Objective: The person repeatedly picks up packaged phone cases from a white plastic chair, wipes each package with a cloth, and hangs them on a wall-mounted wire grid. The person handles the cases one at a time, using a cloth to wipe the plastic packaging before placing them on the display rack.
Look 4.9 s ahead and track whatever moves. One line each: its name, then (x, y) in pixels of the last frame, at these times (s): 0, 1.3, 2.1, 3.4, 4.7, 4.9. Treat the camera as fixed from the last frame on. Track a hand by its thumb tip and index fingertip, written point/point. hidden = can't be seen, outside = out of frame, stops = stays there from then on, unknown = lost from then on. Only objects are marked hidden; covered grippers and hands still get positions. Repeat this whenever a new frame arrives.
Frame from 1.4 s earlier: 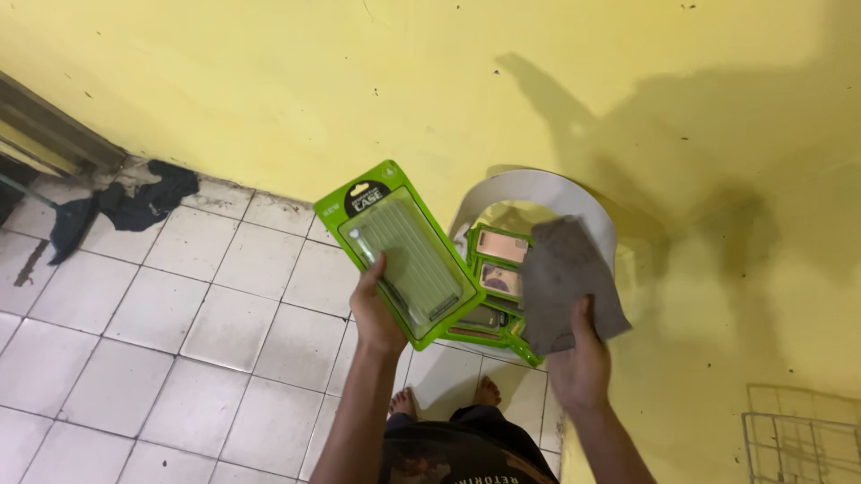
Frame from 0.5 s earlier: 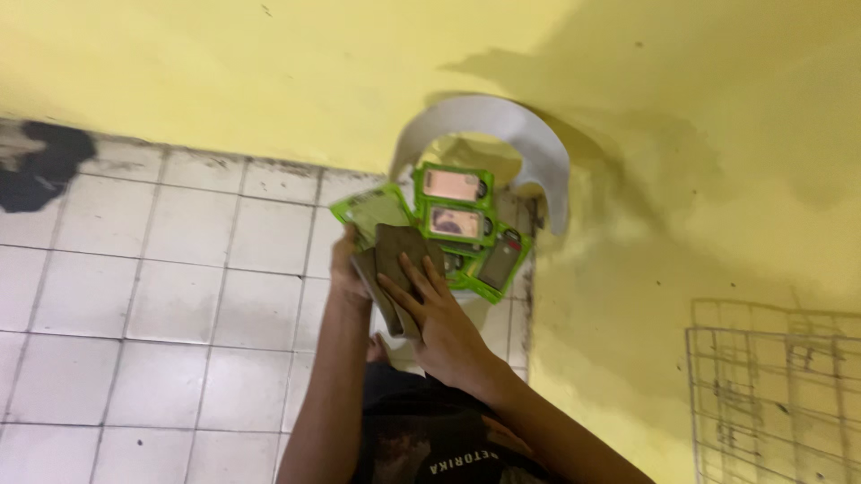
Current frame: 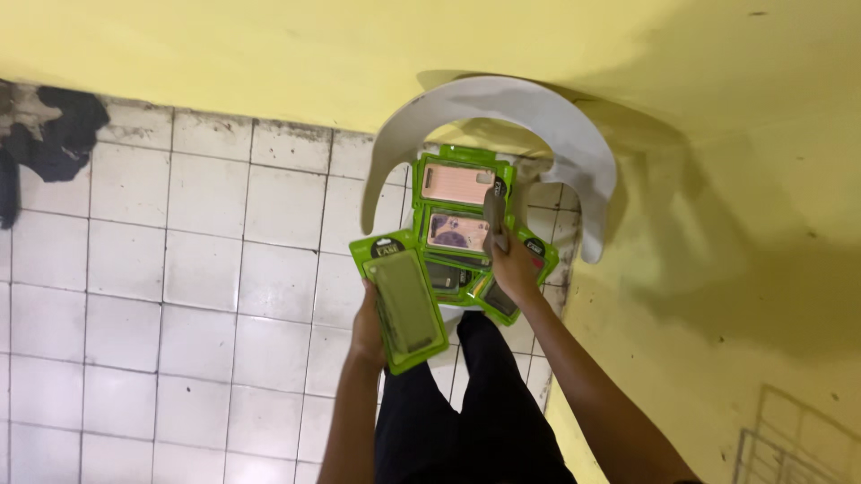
gray-brown cloth: (495, 219) (505, 186) stops
packaged pale green ribbed phone case: (401, 301) (207, 402) outside hidden hidden hidden
left hand: (366, 281)/(402, 269) (161, 427)/(187, 400) outside unknown
right hand: (493, 238)/(499, 217) (226, 381)/(246, 381) outside unknown

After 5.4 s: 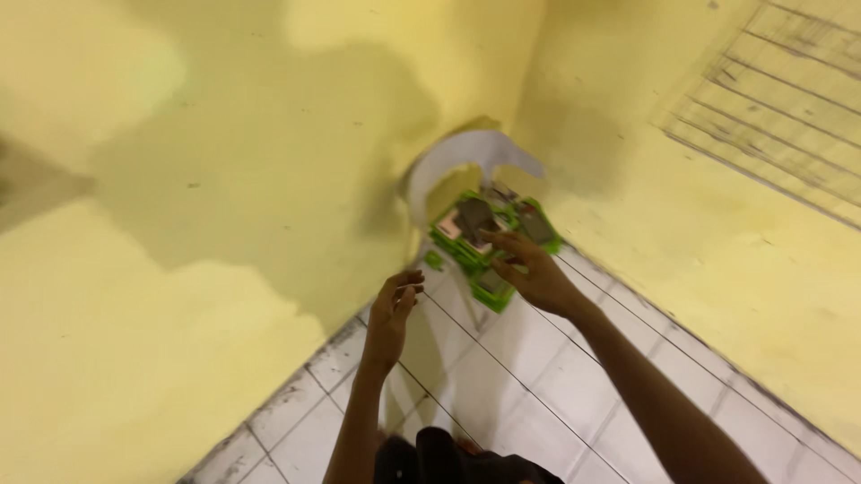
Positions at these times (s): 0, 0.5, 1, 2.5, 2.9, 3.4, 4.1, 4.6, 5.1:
gray-brown cloth: (475, 219) (475, 219) (475, 219) (538, 173) (535, 159) (551, 229) (580, 291) (668, 327) (624, 291)
packaged pink phone case with purple pattern: hidden (500, 236) (500, 236) (504, 210) (517, 198) (568, 248) (587, 299) (610, 366) (600, 375)
left hand: (411, 289)/(417, 273) (485, 245)/(485, 242) (507, 218)/(499, 214) (512, 210)/(502, 204) (534, 206)/(516, 200) (601, 241)/(561, 244) (613, 313)/(583, 290) (672, 395)/(616, 360) (638, 374)/(617, 382)
right hand: (495, 264)/(484, 235) (567, 234)/(560, 225) (537, 220)/(528, 214) (543, 154)/(536, 160) (539, 135)/(525, 149) (596, 237)/(586, 226) (624, 310)/(608, 319) (705, 321)/(707, 338) (624, 283)/(608, 294)

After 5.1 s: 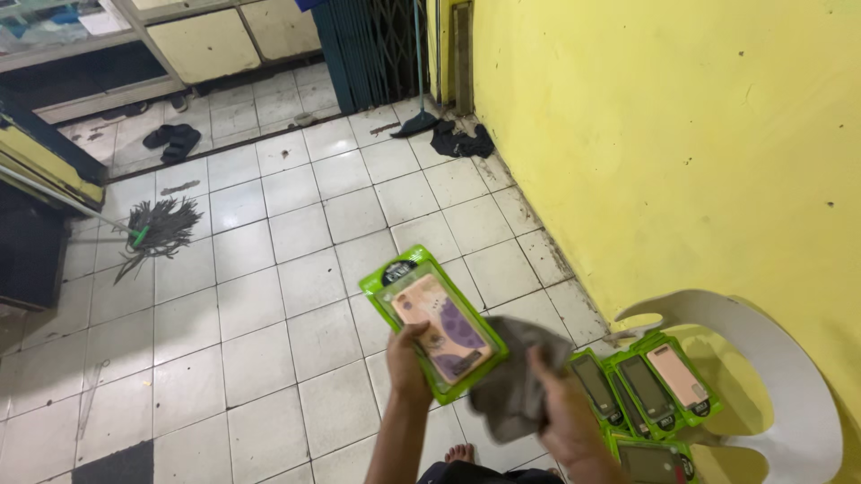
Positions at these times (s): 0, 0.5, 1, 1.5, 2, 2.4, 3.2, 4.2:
gray-brown cloth: (518, 376) (469, 285) (450, 340) (531, 375) (626, 478) (653, 451) (626, 412) (626, 412)
packaged pink phone case with purple pattern: (435, 324) (459, 332) (426, 306) (524, 343) (571, 470) outside (574, 403) (445, 165)
left hand: (423, 323)/(424, 309) (436, 318)/(465, 298) (385, 294)/(430, 275) (489, 315)/(534, 324) (552, 430)/(562, 443) (596, 448)/(602, 465) (549, 370)/(563, 380) (426, 164)/(431, 160)
right hand: (533, 347)/(523, 336) (427, 323)/(432, 261) (424, 393)/(412, 336) (521, 406)/(517, 352) (655, 456)/(646, 476) (654, 452)/(660, 435) (598, 396)/(584, 415) (465, 164)/(456, 174)

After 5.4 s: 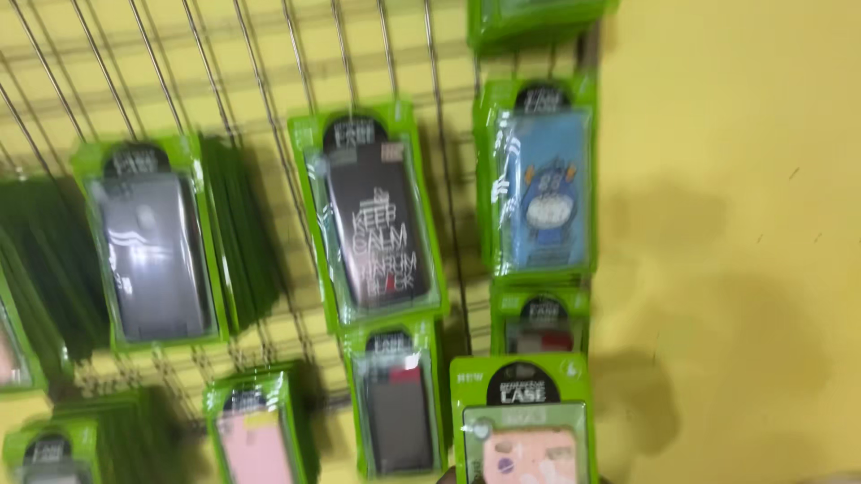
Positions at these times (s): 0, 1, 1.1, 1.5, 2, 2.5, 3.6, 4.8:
packaged pink phone case with purple pattern: (527, 460) outside outside outside hidden hidden hidden hidden
left hand: (500, 438)/(470, 393) outside outside (472, 61)/outside (689, 476)/(692, 443) outside outside outside
right hand: (535, 448)/(523, 424) outside outside outside (746, 430)/(721, 395) outside outside outside

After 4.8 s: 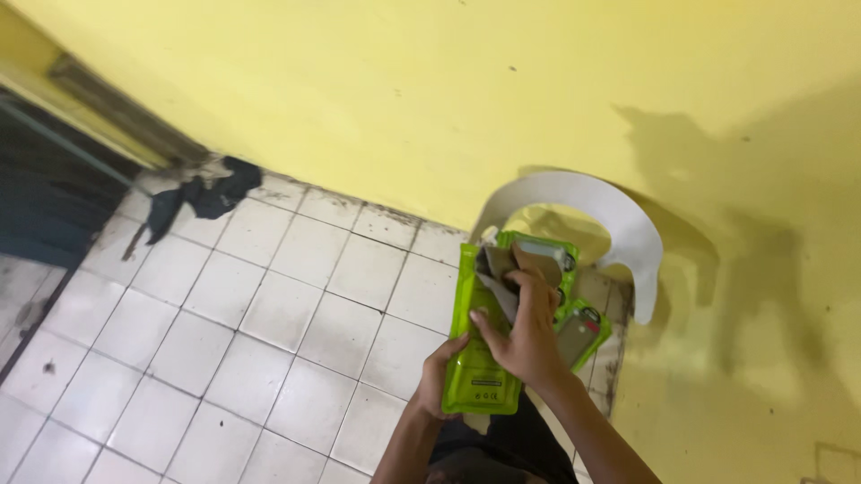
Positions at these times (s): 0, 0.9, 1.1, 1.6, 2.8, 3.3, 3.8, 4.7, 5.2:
gray-brown cloth: (518, 273) (142, 405) (169, 461) outside (389, 383) (554, 348) (527, 304) (397, 348) (138, 435)
packaged pink ribbed phone case: (486, 333) outside outside (259, 421) (389, 356) (468, 343) (494, 326) (273, 429) (28, 477)
left hand: (461, 335)/(493, 334) (210, 462)/(275, 400) (205, 469)/(258, 403) (241, 398)/(286, 363) (353, 330)/(410, 313) (432, 326)/(464, 322) (457, 328)/(485, 324) (263, 389)/(321, 363) (59, 425)/(148, 378)
right hand: (475, 311)/(508, 271) (182, 396)/(143, 333) (202, 461)/(150, 423) outside/(245, 478) (390, 444)/(372, 400) (553, 345)/(554, 323) (517, 341)/(522, 305) (306, 359)/(287, 343) (69, 389)/(46, 368)

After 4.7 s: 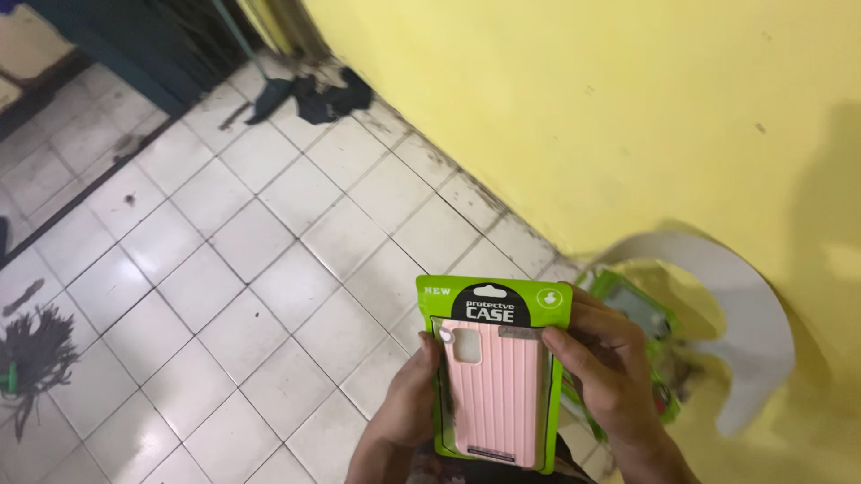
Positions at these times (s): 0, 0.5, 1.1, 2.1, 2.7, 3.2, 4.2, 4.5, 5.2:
packaged pink ribbed phone case: (492, 379) (291, 330) (131, 25) outside hidden hidden hidden hidden hidden
left hand: (424, 335)/(468, 334) (266, 293)/(333, 284) (117, 38)/(193, 55) outside unknown
right hand: (551, 333)/(529, 312) (345, 272)/(326, 246) outside outside unknown

